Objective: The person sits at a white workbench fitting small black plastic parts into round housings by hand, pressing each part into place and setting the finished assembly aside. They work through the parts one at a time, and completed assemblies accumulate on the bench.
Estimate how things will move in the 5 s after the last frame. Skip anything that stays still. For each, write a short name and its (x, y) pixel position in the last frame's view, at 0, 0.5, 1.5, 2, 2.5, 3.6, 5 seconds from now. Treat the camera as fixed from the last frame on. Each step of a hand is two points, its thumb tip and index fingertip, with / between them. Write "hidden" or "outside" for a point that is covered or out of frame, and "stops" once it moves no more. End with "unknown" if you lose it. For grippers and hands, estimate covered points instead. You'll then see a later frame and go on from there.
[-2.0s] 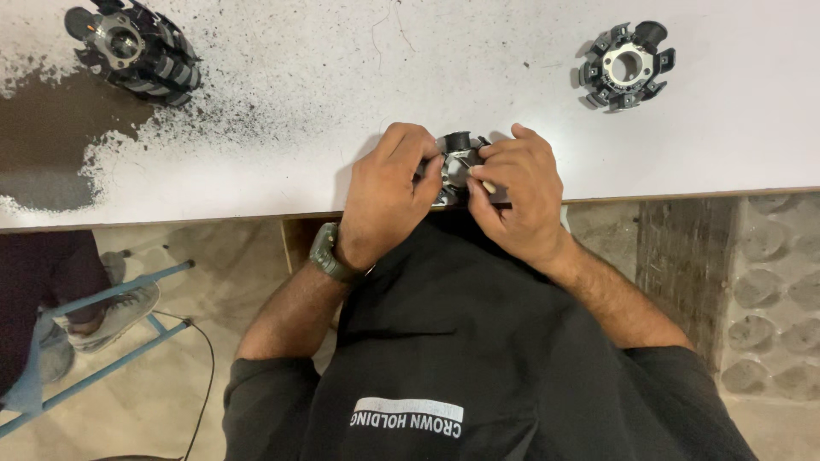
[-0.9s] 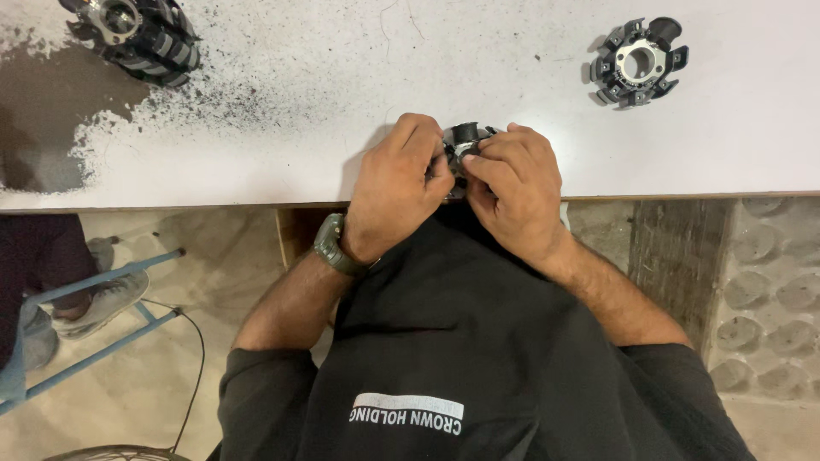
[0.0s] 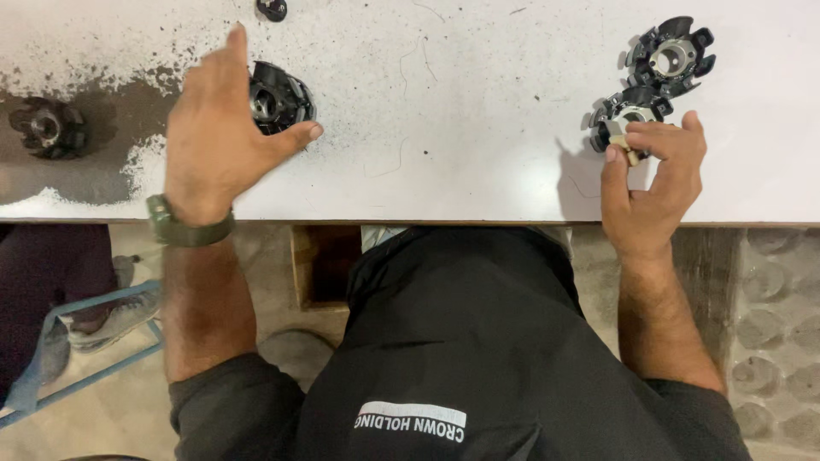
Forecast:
round black housing with metal hub: (264, 99) (478, 187) (476, 183) (477, 182) (477, 182) (497, 191) (497, 192)
small blade tool with cream handle: (624, 145) (601, 179) (509, 200) (511, 196) (507, 200) (535, 193) (513, 203)
left hand: (306, 128)/(234, 27) (496, 221)/(506, 121) (474, 187)/(474, 175) (480, 184)/(478, 176) (476, 185)/(472, 180) (490, 182)/(487, 163) (479, 193)/(480, 180)
right hand: (616, 149)/(632, 144) (596, 180)/(616, 172) (499, 199)/(505, 186) (504, 195)/(511, 184) (500, 195)/(502, 187) (523, 192)/(536, 183) (506, 199)/(514, 193)

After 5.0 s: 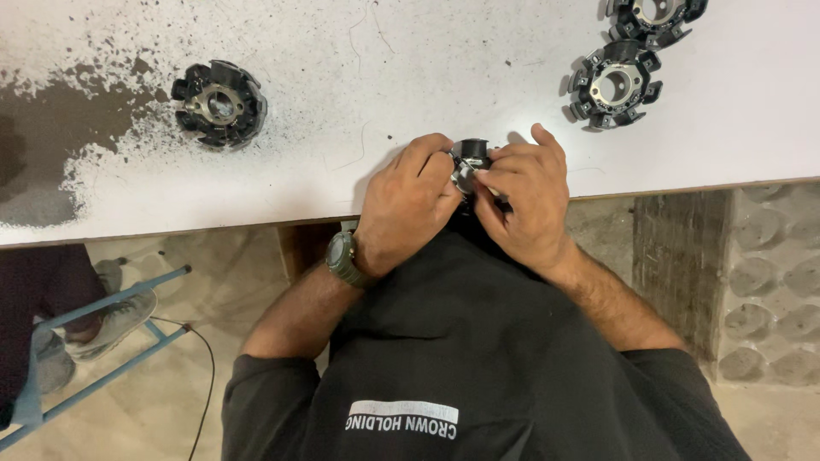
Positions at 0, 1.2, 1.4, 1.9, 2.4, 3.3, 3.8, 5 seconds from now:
round black housing with metal hub: (466, 175) (524, 79) stops
round black housing with metal hub: (218, 105) (360, 154) (433, 177) (440, 176) (435, 183) (438, 176) (431, 182) (444, 182)
small blade tool with cream handle: (484, 186) (546, 124) (515, 171) (481, 190) (472, 198) (476, 192) (482, 191) (482, 170)
left hand: (446, 178)/(446, 164) (393, 188)/(344, 84) (464, 206)/(451, 105) (442, 181)/(434, 168) (432, 185)/(431, 172) (438, 181)/(433, 175) (412, 161)/(399, 163) (430, 179)/(433, 163)
right hand: (477, 181)/(483, 176) (542, 131)/(560, 119) (510, 171)/(527, 162) (473, 190)/(480, 177) (463, 192)/(465, 182) (468, 190)/(470, 180) (475, 186)/(477, 178) (469, 174)/(473, 163)

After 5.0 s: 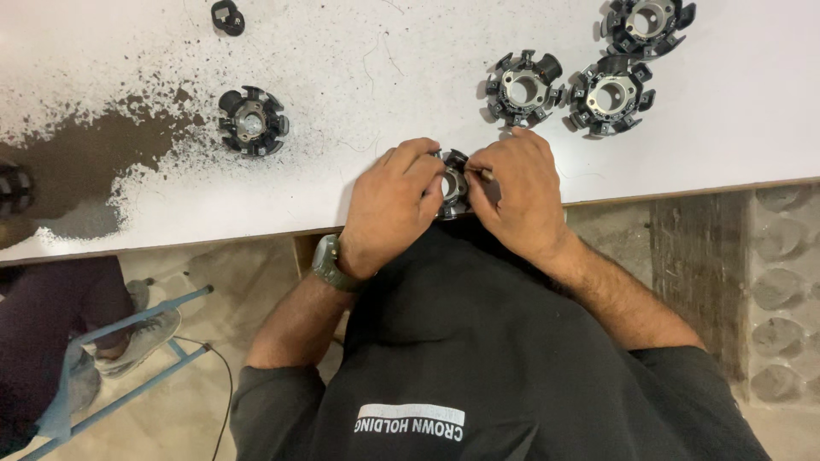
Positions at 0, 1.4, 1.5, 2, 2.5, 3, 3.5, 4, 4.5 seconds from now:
round black housing with metal hub: (450, 184) (462, 179) (491, 156) (531, 100) stops
round black housing with metal hub: (251, 122) (251, 122) (251, 122) (343, 130) (433, 173) (428, 175) (435, 171) stops
small blade tool with cream handle: (484, 173) (480, 183) (513, 158) (538, 148) (486, 168) (471, 164) (472, 183) (467, 180) (470, 175)
left hand: (436, 183)/(439, 168) (415, 200)/(418, 181) (378, 197)/(379, 183) (370, 152)/(321, 73) (447, 189)/(420, 169) (378, 208)/(368, 198) (435, 178)/(428, 164) (435, 182)/(430, 172) (435, 172)/(427, 170)
right hand: (473, 177)/(475, 166) (476, 177)/(471, 170) (500, 155)/(499, 148) (535, 148)/(542, 139) (484, 171)/(489, 163) (465, 165)/(467, 157) (464, 182)/(463, 172) (463, 180)/(458, 170) (463, 177)/(461, 165)

